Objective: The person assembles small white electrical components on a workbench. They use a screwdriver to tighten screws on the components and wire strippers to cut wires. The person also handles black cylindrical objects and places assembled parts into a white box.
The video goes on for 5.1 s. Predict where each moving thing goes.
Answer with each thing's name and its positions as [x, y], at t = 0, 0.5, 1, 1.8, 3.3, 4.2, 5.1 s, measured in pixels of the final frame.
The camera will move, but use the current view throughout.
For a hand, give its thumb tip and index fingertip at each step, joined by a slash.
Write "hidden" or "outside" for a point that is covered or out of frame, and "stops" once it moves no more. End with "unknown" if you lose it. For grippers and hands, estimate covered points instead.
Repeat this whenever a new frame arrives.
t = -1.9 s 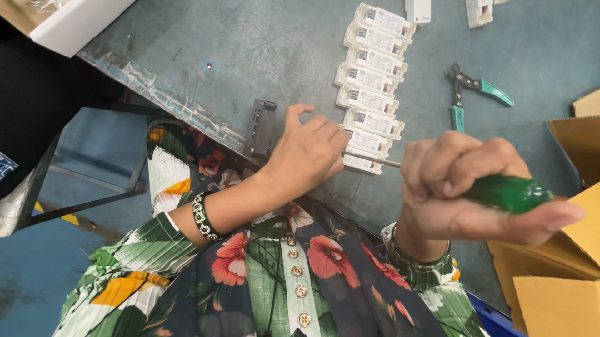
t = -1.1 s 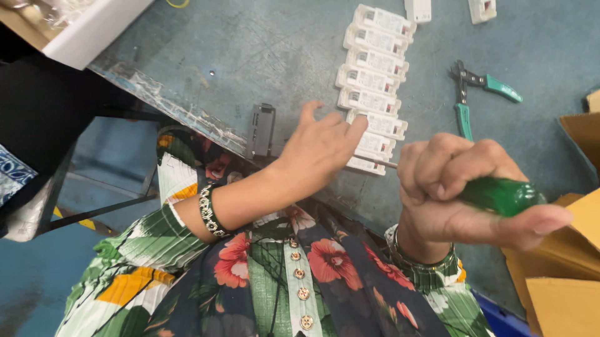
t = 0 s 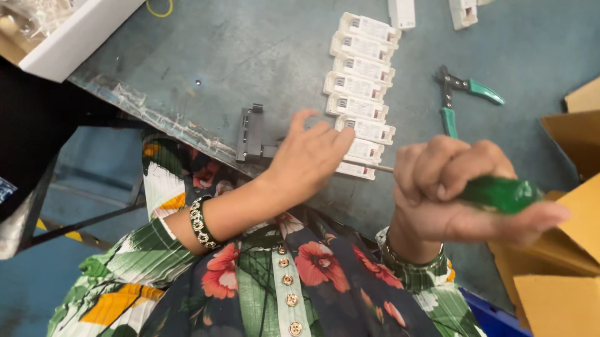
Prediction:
green-handled screwdriver: [469, 187] [506, 193] [422, 134] [460, 159] [460, 159] hidden hidden
black track adapter with cable: [252, 135] [262, 135] [266, 130] [277, 122] [290, 137] [290, 137] hidden
white LED driver module: [354, 169] [359, 161] [367, 159] [372, 177] [372, 177] hidden hidden
left hand: [330, 152]/[347, 134] [329, 153]/[334, 149] [324, 171]/[338, 154] [335, 154]/[347, 153] outside [229, 48]/[224, 53] [217, 51]/[212, 54]
right hand: [583, 219]/[455, 195] [589, 233]/[491, 194] [424, 120]/[435, 118] [388, 110]/[399, 106] [393, 111]/[398, 110] outside outside

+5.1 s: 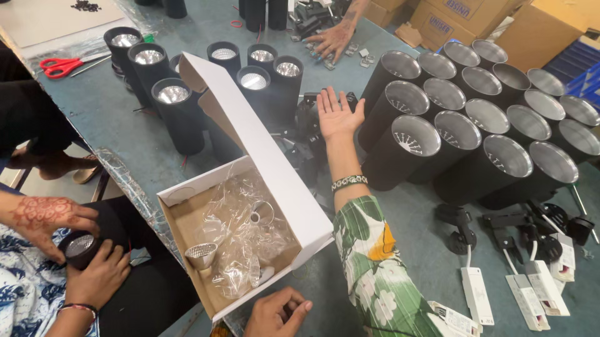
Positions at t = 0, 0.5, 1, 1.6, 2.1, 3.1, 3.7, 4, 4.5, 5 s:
handful of gray plastic caps: hidden hidden hidden [341, 68] [341, 72] [340, 77] [343, 80] [345, 80] [345, 76] [378, 141]
left hand: [307, 304]/[302, 304] [187, 239]/[187, 240] [91, 188]/[140, 178] [91, 207]/[123, 203] [95, 213]/[125, 208] [324, 57]/[347, 58] [333, 62]/[352, 64] [334, 64]/[350, 65] [345, 141]/[349, 142] [296, 294]/[293, 293]
right hand: [365, 99]/[341, 91] [368, 79]/[345, 69] [357, 73]/[339, 61] [360, 61]/[352, 53] [359, 59]/[351, 59] [368, 74]/[352, 63] [376, 69]/[360, 61] [369, 78]/[355, 69] [366, 53]/[357, 57] [470, 191]/[467, 195]

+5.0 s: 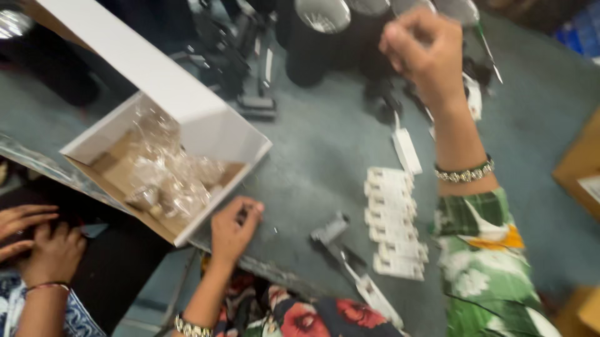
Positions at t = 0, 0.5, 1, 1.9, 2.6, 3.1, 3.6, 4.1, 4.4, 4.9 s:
white LED driver module: [378, 300] [378, 300] [378, 300] [376, 290] [382, 294] [384, 290] [384, 290] [380, 289] [378, 285] [386, 291]
handful of gray plastic caps: [311, 36] [368, 108] [429, 186] stops
small gray plastic cap: hidden hidden [439, 205] [432, 217] [383, 258] [375, 285] [371, 287] [367, 287] [371, 285] [379, 290]
left hand: [259, 207]/[258, 208] [269, 215]/[266, 218] [269, 214]/[268, 218] [365, 300]/[367, 279] [360, 291]/[362, 279] [358, 295]/[367, 266] [360, 294]/[367, 262] [361, 294]/[365, 259] [366, 297]/[365, 260] [363, 291]/[356, 263]
right hand: [394, 39]/[394, 48] [437, 163]/[433, 163] [448, 212]/[447, 200] [436, 217]/[440, 211] [393, 266]/[386, 260] [377, 296]/[379, 284] [372, 298]/[373, 280] [373, 297]/[368, 276] [378, 299]/[374, 280] [382, 305]/[381, 281]

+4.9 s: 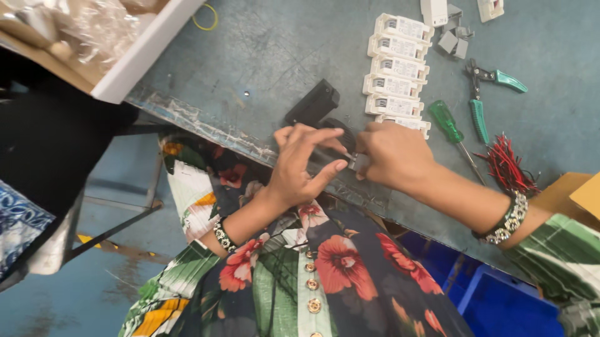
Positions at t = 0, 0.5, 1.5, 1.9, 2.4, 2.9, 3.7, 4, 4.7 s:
black track adapter with cable: [314, 108] [304, 82] [302, 87] [301, 85] [304, 76] [298, 71] outside stops
white LED driver module: [367, 164] [363, 147] [347, 158] [348, 156] [352, 146] [386, 65] outside stops
black track adapter with cable: outside outside outside outside outside outside outside outside [267, 43]
left hand: [342, 165]/[336, 132] [338, 167]/[337, 139] [338, 167]/[328, 149] [334, 163]/[329, 148] [335, 151]/[335, 137] [326, 145]/[310, 107] [316, 133]/[317, 120] outside [246, 85]/[263, 82]
right hand: [362, 178]/[364, 153] [345, 158]/[358, 142] [326, 167]/[341, 149] [328, 163]/[342, 149] [331, 151]/[348, 143] [362, 81]/[364, 46] outside [392, 161]/[400, 148] [434, 156]/[439, 153]

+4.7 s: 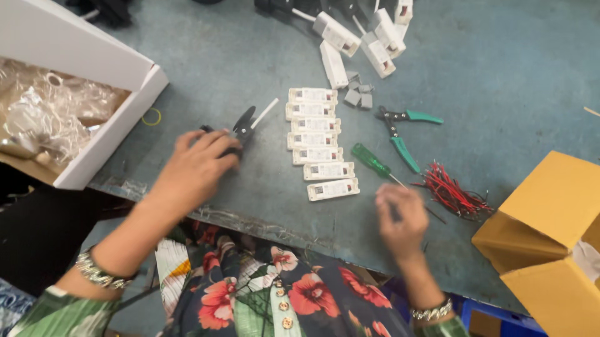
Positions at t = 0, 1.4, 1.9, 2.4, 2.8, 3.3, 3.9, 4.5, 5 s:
teal-handled wire stripper: [399, 123] [299, 141] [335, 143] [332, 144] [340, 155] [312, 179] [313, 182] [331, 176] [303, 187]
black track adapter with cable: [228, 139] [192, 151] [224, 168] [232, 174] [225, 190] stops
left hand: [218, 169]/[231, 165] [270, 148]/[266, 142] [277, 155]/[264, 148] [281, 163]/[279, 157] [273, 176]/[270, 172] [270, 181]/[275, 170] [273, 182]/[279, 171] [274, 184]/[270, 175] [271, 179]/[268, 174]
right hand: [381, 198]/[383, 195] [273, 145]/[283, 130] [292, 132]/[317, 126] [288, 144]/[308, 131] [314, 174]/[320, 150] [311, 196]/[323, 159] [308, 195]/[320, 164] [319, 184]/[332, 174] [303, 198]/[317, 168]

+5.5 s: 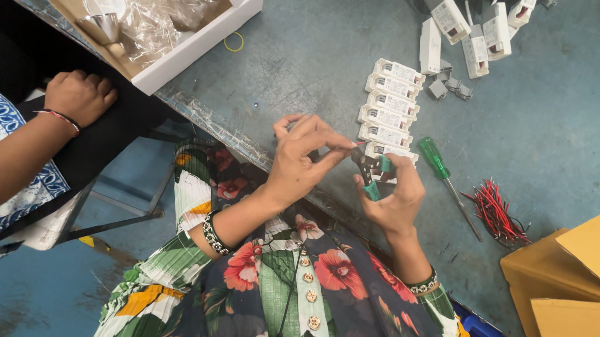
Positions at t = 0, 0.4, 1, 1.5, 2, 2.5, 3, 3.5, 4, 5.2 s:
green-handled screwdriver: [446, 178] [446, 178] [446, 178] [446, 178] [446, 178] [446, 178] [446, 178] [446, 178] [446, 178] [513, 199]
teal-handled wire stripper: [371, 168] [371, 169] [456, 156] [388, 161] [376, 161] [411, 171] [482, 137] stops
black track adapter with cable: [312, 153] [312, 152] [312, 147] [298, 141] [301, 144] [292, 139] [291, 132] [298, 141] [291, 159] [285, 159]
left hand: [346, 153]/[351, 146] [346, 155]/[352, 148] [345, 142]/[351, 138] [346, 135]/[350, 131] [349, 145]/[353, 140] [352, 146]/[359, 141] [361, 160]/[357, 153] [362, 164]/[359, 157] [361, 175]/[360, 169] [357, 178]/[353, 172]
right hand: [358, 174]/[385, 156] [354, 175]/[383, 155] [421, 163]/[442, 147] [369, 173]/[400, 145] [361, 171]/[388, 146] [389, 165]/[408, 153] [408, 150]/[419, 128] [349, 180]/[345, 180] [435, 163]/[443, 153] outside/[513, 210]

